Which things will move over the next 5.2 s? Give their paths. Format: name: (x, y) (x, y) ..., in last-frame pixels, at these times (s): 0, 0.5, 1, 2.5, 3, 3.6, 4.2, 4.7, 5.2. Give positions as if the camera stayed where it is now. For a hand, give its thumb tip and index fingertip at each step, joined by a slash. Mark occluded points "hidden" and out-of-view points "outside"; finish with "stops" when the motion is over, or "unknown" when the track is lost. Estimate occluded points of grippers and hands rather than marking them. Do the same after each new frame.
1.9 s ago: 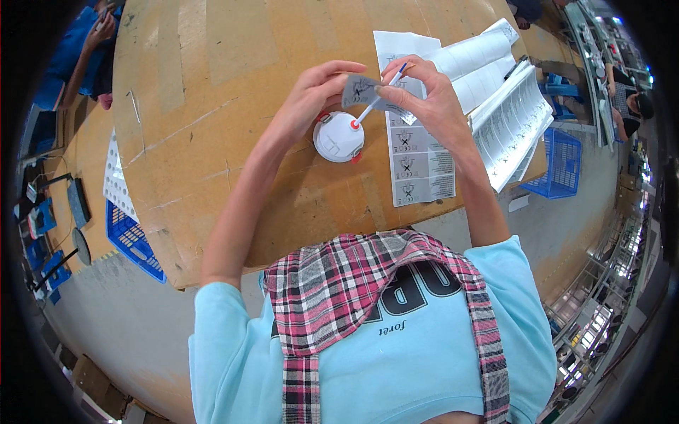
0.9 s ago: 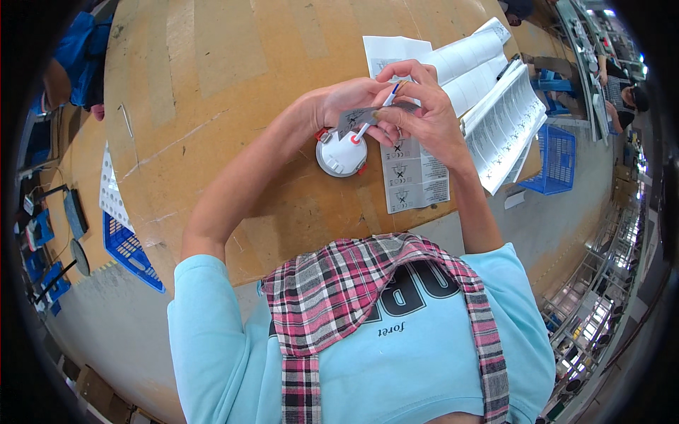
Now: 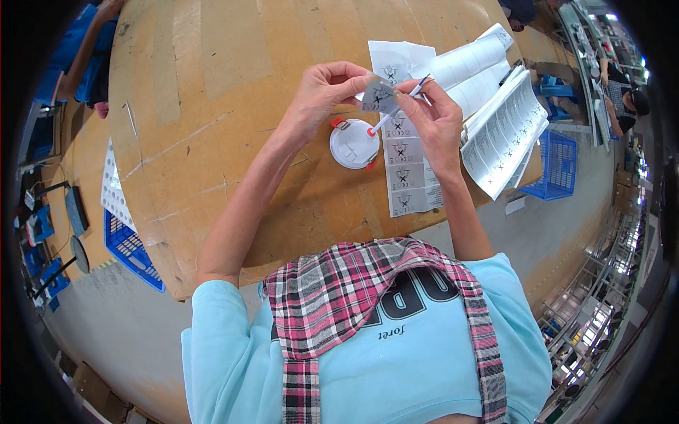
white round downlight with red clips and cable: (354, 144) (365, 140) (380, 135) (426, 114) (413, 143) (420, 135) (415, 138) (319, 160) (269, 151)
silver printed label sticker: (380, 96) (381, 91) (382, 90) (402, 88) (389, 107) (380, 80) (369, 75) (295, 75) (203, 70)
left hand: (370, 78)/(372, 83) (370, 74)/(369, 79) (371, 74)/(371, 76) (389, 88)/(389, 85) (372, 56)/(371, 55) (380, 66)/(380, 69) (340, 56)/(345, 58) (247, 82)/(256, 78) (186, 104)/(191, 95)
right hand: (398, 99)/(397, 93) (399, 91)/(397, 86) (398, 85)/(396, 85) (393, 94)/(390, 110) (406, 145)/(414, 159) (486, 90)/(454, 99) (382, 121)/(380, 125) (323, 141)/(326, 133) (339, 102)/(335, 94)

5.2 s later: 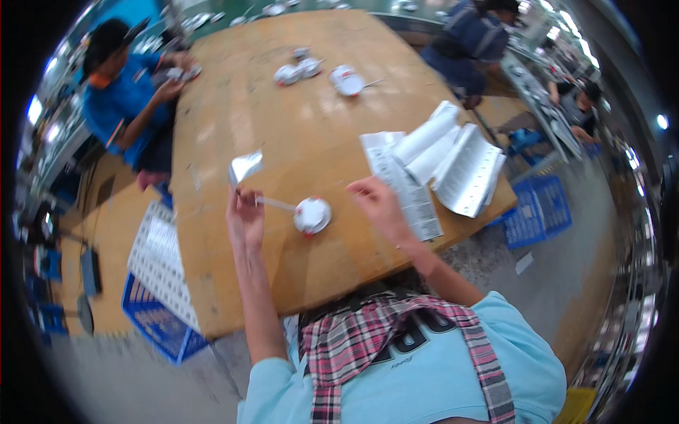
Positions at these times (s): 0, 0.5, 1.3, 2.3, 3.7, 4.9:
white round downlight with red clips and cable: (312, 215) (312, 215) (324, 202) (333, 214) stops
silver printed label sticker: (246, 166) (302, 212) (362, 196) (354, 200) (349, 174) (354, 179)
left hand: (231, 192)/(235, 185) (297, 207)/(308, 202) (328, 210)/(309, 185) (341, 189)/(338, 186) (333, 158)/(331, 162) (336, 163)/(337, 166)
right hand: (353, 197)/(350, 191) (302, 194)/(289, 171) (378, 196)/(370, 188) (367, 194)/(367, 192) (363, 173)/(363, 164) (370, 167)/(374, 157)

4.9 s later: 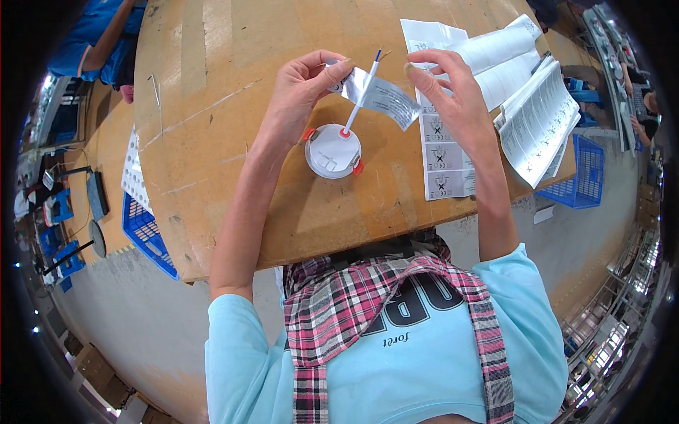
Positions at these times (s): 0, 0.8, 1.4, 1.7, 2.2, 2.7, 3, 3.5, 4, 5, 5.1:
white round downlight with red clips and cable: (333, 152) (330, 154) (321, 163) (326, 162) (326, 160) (330, 157) (331, 157) stops
silver printed label sticker: (373, 93) (367, 96) (367, 115) (367, 112) (366, 106) (362, 90) (360, 88) (354, 82) stops
left hand: (345, 66)/(348, 71) (343, 71)/(331, 48) (393, 86)/(411, 106) (390, 81)/(409, 109) (369, 74)/(389, 86) (350, 66)/(355, 75) (345, 65)/(350, 74) (337, 62)/(343, 71) (334, 65)/(341, 70) (337, 65)/(346, 69) (338, 64)/(347, 68)
right hand: (402, 82)/(413, 62) (376, 86)/(387, 90) (368, 104)/(377, 99) (375, 104)/(381, 97) (381, 105)/(382, 95) (383, 91)/(384, 87) (380, 85)/(381, 81) (377, 81)/(377, 75) (375, 81)/(376, 66) (374, 85)/(368, 70) (372, 83)/(366, 67)

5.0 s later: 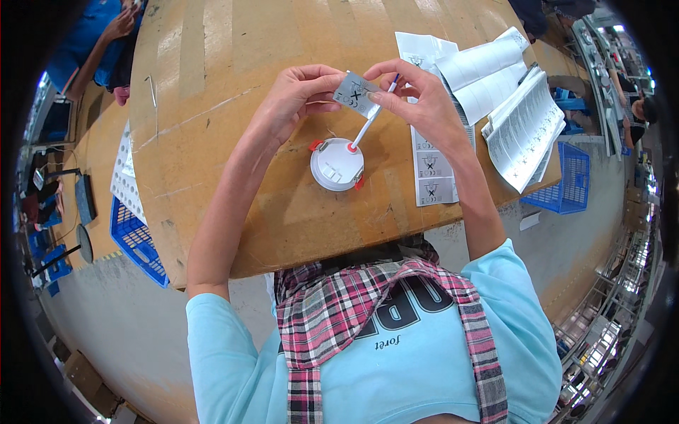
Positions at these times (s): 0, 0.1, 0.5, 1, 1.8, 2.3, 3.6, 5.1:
white round downlight with red clips and cable: (336, 164) (337, 164) (338, 161) (336, 162) (330, 152) (342, 142) (340, 153) (340, 147)
silver printed label sticker: (358, 94) (358, 94) (353, 92) (360, 97) (376, 104) (376, 87) (382, 100) (364, 83)
left hand: (339, 77)/(347, 81) (340, 76)/(348, 81) (338, 73)/(345, 81) (348, 73)/(351, 83) (364, 77)/(364, 85) (364, 74)/(365, 81) (370, 69)/(370, 77) (345, 65)/(349, 70)
right hand: (375, 98)/(369, 83) (373, 95)/(368, 80) (370, 95)/(373, 75) (367, 94)/(370, 86) (402, 134)/(395, 119) (416, 78)/(423, 27) (402, 118)/(403, 114) (377, 81)/(362, 55)

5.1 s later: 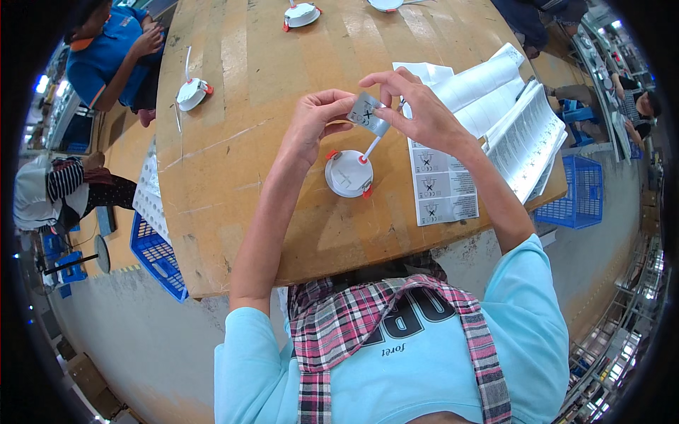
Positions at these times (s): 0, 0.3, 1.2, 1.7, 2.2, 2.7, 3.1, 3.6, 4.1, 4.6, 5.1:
white round downlight with red clips and cable: (349, 173) (348, 174) (349, 174) (349, 175) (348, 176) (348, 176) (349, 181) (345, 192) (349, 197) (347, 210) (350, 213)
silver printed label sticker: (369, 113) (368, 114) (369, 115) (367, 114) (363, 115) (361, 114) (363, 119) (362, 132) (365, 134) (358, 148) (368, 153)
left hand: (352, 98)/(356, 102) (351, 99)/(356, 103) (350, 89)/(359, 102) (345, 92)/(356, 106) (349, 106)/(348, 106) (336, 100)/(349, 106) (345, 112)/(354, 115) (341, 109)/(353, 118) (355, 171)/(351, 152) (354, 199)/(350, 180) (362, 164)/(357, 151)
right hand: (380, 111)/(365, 89) (380, 113)/(362, 87) (379, 114)/(364, 86) (375, 113)/(362, 86) (370, 112)/(358, 88) (372, 109)/(360, 86) (372, 114)/(362, 92) (373, 128)/(363, 101) (374, 125)/(365, 103) (370, 137)/(358, 109) (381, 153)/(367, 122)

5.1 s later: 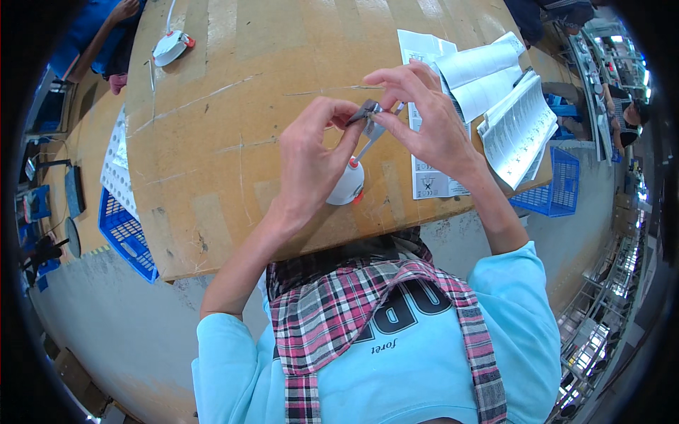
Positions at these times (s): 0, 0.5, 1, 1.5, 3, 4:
white round downlight with red clips and cable: (343, 181) (360, 164) (333, 180) (333, 180) (349, 196) (338, 196)
silver printed label sticker: (367, 117) (398, 136) (368, 134) (360, 134) (358, 153) (360, 147)
left hand: (359, 128)/(356, 113) (380, 160)/(389, 150) (344, 125)/(349, 119) (352, 126)/(360, 110) (349, 147)/(343, 129) (347, 146)/(346, 134)
right hand: (381, 118)/(371, 82) (400, 142)/(394, 109) (386, 135)/(384, 103) (369, 128)/(367, 67) (369, 152)/(362, 116) (370, 152)/(372, 137)

